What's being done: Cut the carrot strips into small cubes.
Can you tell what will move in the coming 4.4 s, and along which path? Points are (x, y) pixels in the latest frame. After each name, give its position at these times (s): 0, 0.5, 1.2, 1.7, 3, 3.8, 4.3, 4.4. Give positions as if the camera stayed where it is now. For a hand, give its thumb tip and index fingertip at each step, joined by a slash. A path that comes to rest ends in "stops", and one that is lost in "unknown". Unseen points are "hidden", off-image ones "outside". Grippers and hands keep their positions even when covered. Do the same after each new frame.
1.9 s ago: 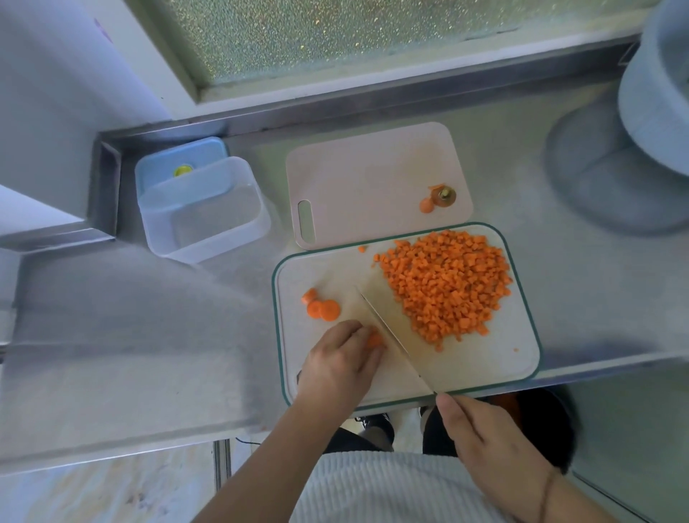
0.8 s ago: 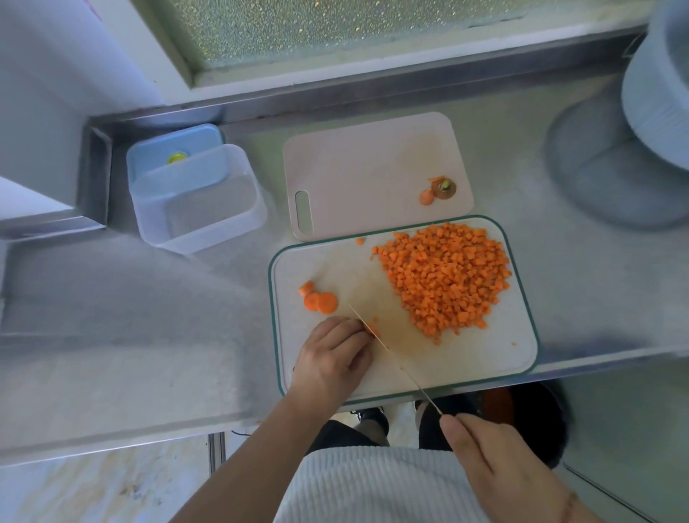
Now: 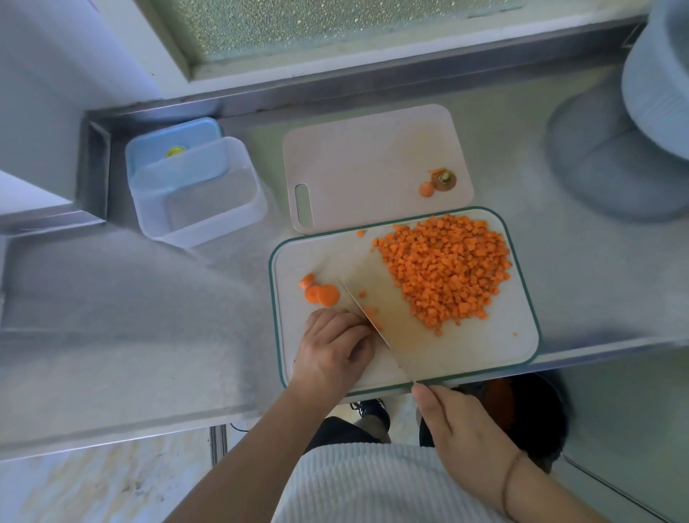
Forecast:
cleaver with black handle: (383, 340) (387, 352) (384, 354) (376, 335) (399, 301) (432, 309) (441, 319) (437, 325)
bunch of carrot strips: (370, 319) (369, 320) (364, 320) (369, 321) (377, 266) hidden hidden hidden
left hand: (363, 329)/(364, 328) (357, 331)/(361, 332) (356, 332)/(358, 330) (359, 327)/(360, 331) (327, 313)/(336, 303) (373, 287)/(367, 292) (417, 268)/(405, 273) (409, 264)/(404, 264)
right hand: (425, 388)/(419, 419) (436, 404)/(428, 436) (437, 410)/(423, 437) (409, 383)/(402, 415) (437, 351)/(454, 382) (486, 373)/(484, 352) (467, 362)/(503, 381) (465, 370)/(504, 389)

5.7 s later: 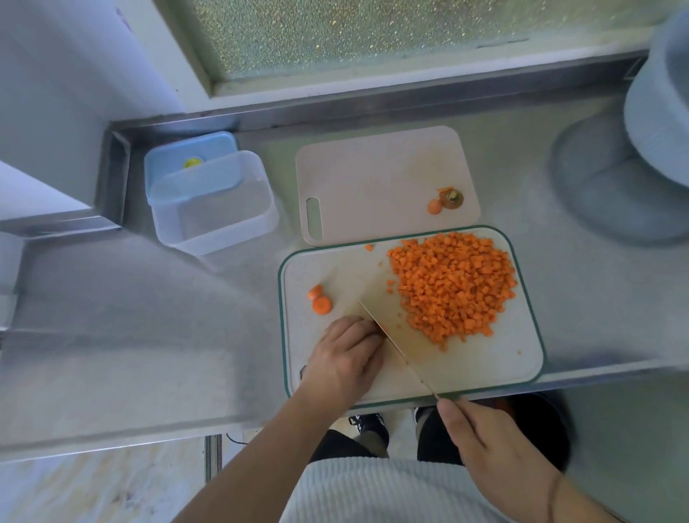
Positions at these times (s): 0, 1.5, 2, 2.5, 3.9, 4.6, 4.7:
large round carrot slice: hidden (369, 328) (373, 331) (364, 328) (380, 343) stops
left hand: (378, 340)/(380, 335) (369, 340)/(367, 341) (362, 345)/(364, 346) (359, 347)/(361, 347) (379, 348)/(371, 343) (381, 348)/(381, 337) (380, 349)/(381, 340)
right hand: (450, 403)/(433, 414) (443, 413)/(445, 450) (453, 418)/(441, 447) (443, 404)/(444, 442) (429, 386)/(431, 425) (446, 400)/(452, 435) (445, 407)/(444, 438)

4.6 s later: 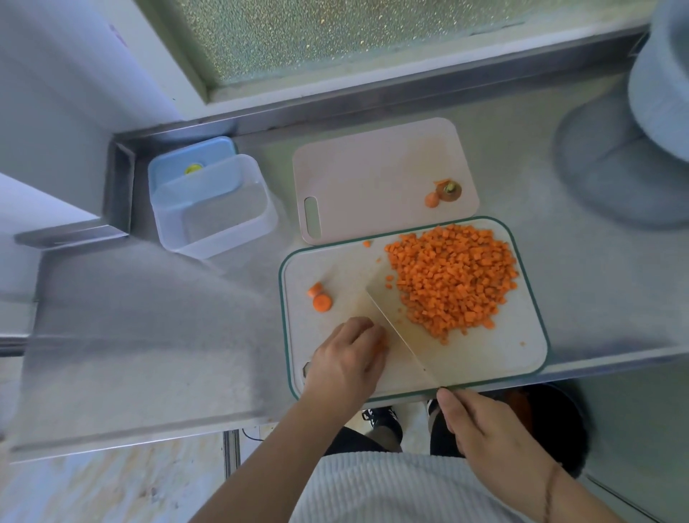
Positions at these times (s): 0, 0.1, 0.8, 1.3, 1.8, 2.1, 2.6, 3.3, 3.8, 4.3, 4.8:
cleaver with black handle: (406, 344) (399, 351) (396, 350) (385, 345) (385, 349) (390, 374) (387, 378) (372, 372) (412, 330) (434, 327) (467, 335)
large round carrot slice: (382, 343) (383, 343) (381, 338) (373, 329) (375, 331) (370, 333) (368, 335) (367, 337) hidden hidden hidden
left hand: (381, 343)/(381, 333) (381, 344)/(382, 335) (375, 344)/(375, 340) (374, 346)/(373, 344) (370, 348)/(370, 346) (365, 351)/(367, 346) (360, 358)/(363, 356) (336, 362)/(353, 355) (335, 356)/(345, 363) (375, 313)/(366, 315) (426, 273)/(411, 282)
right hand: (444, 393)/(451, 428) (442, 400)/(444, 431) (440, 394)/(425, 416) (429, 387)/(417, 411) (428, 398)/(422, 429) (436, 420)/(435, 448) (435, 429)/(436, 455) (431, 429)/(436, 451) (457, 376)/(469, 420) (513, 402)/(489, 365) (544, 380)/(525, 356)

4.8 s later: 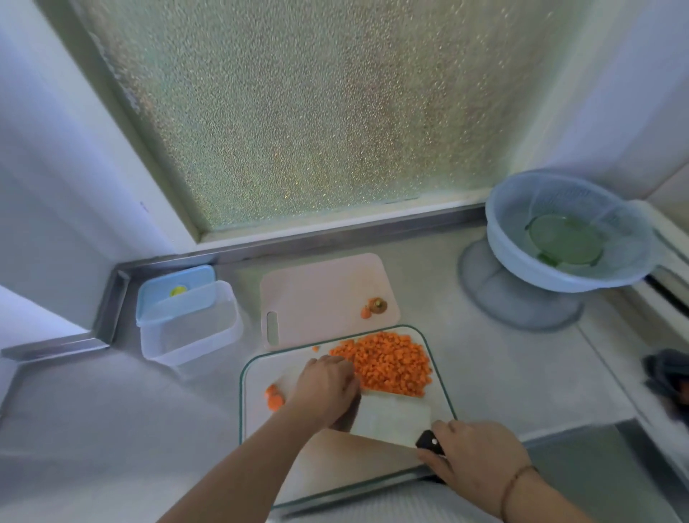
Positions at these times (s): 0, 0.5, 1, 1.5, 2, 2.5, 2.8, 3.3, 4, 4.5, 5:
cleaver with black handle: (382, 418) (386, 418) (374, 425) (333, 420) (328, 440) (325, 440) (321, 434) (322, 435) (319, 435) (322, 458) (330, 464)
round carrot slice: (276, 402) (276, 398) (276, 395) (313, 426) (319, 423) (319, 419) (319, 417) (318, 413) (318, 414) (308, 418) (314, 418)
left hand: (358, 371)/(348, 379) (299, 403)/(302, 385) (280, 397)/(281, 384) (315, 436)/(316, 424) (318, 434)/(322, 427) (315, 430)/(319, 428) (315, 429)/(319, 430) (311, 429)/(316, 427) (310, 429)/(312, 430) (280, 385)/(283, 379) (310, 433)/(302, 437)
right hand: (424, 445)/(434, 437) (432, 459)/(437, 431) (412, 469)/(429, 446) (351, 446)/(373, 488) (375, 498)/(362, 448) (343, 474)/(348, 521) (345, 463)/(342, 488) (338, 465)/(344, 495) (341, 464)/(352, 493) (361, 502)/(376, 498) (359, 486)/(396, 510)

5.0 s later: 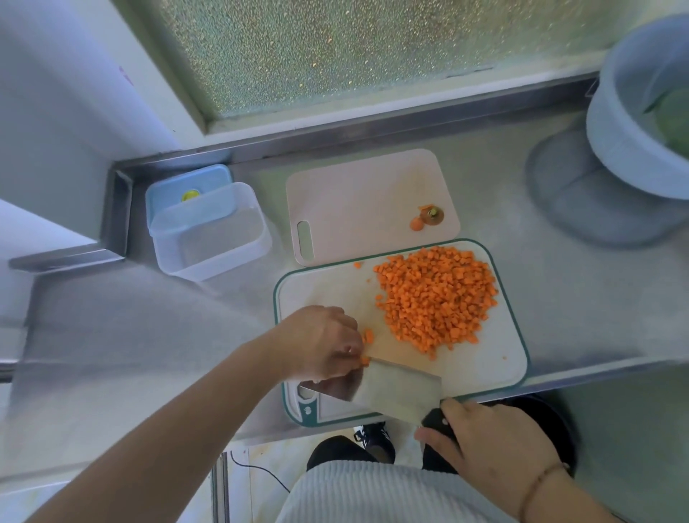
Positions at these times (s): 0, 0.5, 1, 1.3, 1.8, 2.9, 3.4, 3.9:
cleaver with black handle: (383, 390) (421, 415) (432, 383) (402, 356) (391, 367) (386, 362) (381, 360) (388, 369)
left hand: (359, 358)/(349, 360) (350, 331)/(352, 329) (356, 345)/(363, 332) (363, 351)/(356, 335) (367, 357)/(359, 341) (362, 352)/(364, 343) (361, 353)/(367, 347) (365, 354)/(366, 350)
right hand: (422, 419)/(457, 438) (465, 447)/(504, 466) (493, 444)/(496, 456) (431, 406)/(449, 443) (423, 408)/(439, 447) (419, 404)/(431, 443) (411, 406)/(421, 444) (436, 417)/(451, 452)

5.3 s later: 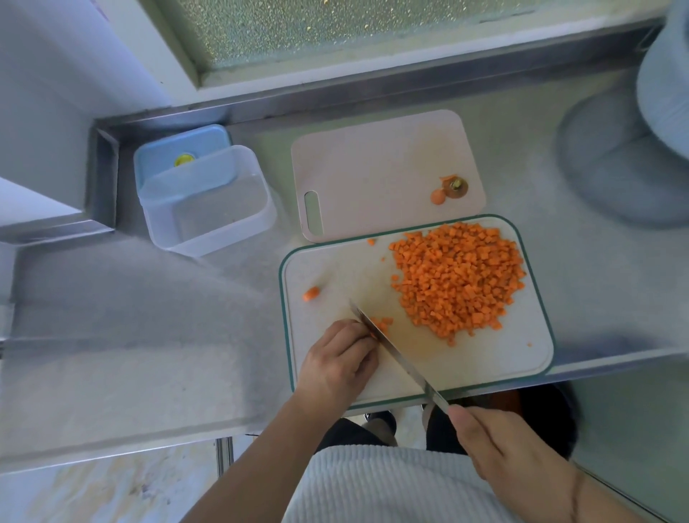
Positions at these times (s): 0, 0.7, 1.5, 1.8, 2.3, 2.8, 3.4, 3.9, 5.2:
cleaver with black handle: (402, 360) (391, 355) (383, 355) (384, 334) (411, 323) (442, 319) (450, 349) (490, 294) (401, 322)
small carrot end piece: (311, 293) (311, 293) (311, 293) (311, 293) (322, 297) (363, 327) (365, 327) (366, 327) (363, 323)
left hand: (369, 337)/(370, 339) (366, 340)/(366, 341) (362, 341)/(364, 344) (348, 335)/(358, 342) (319, 302)/(318, 292) (355, 326)/(359, 317) (434, 266)/(420, 272) (463, 328)/(452, 263) (362, 322)/(354, 308)
right hand: (450, 405)/(468, 447) (437, 401)/(423, 421) (422, 395)/(420, 425) (427, 383)/(445, 425) (450, 361)/(468, 409) (497, 380)/(511, 391) (489, 388)/(522, 414) (533, 331)/(519, 399) (443, 363)/(463, 402)

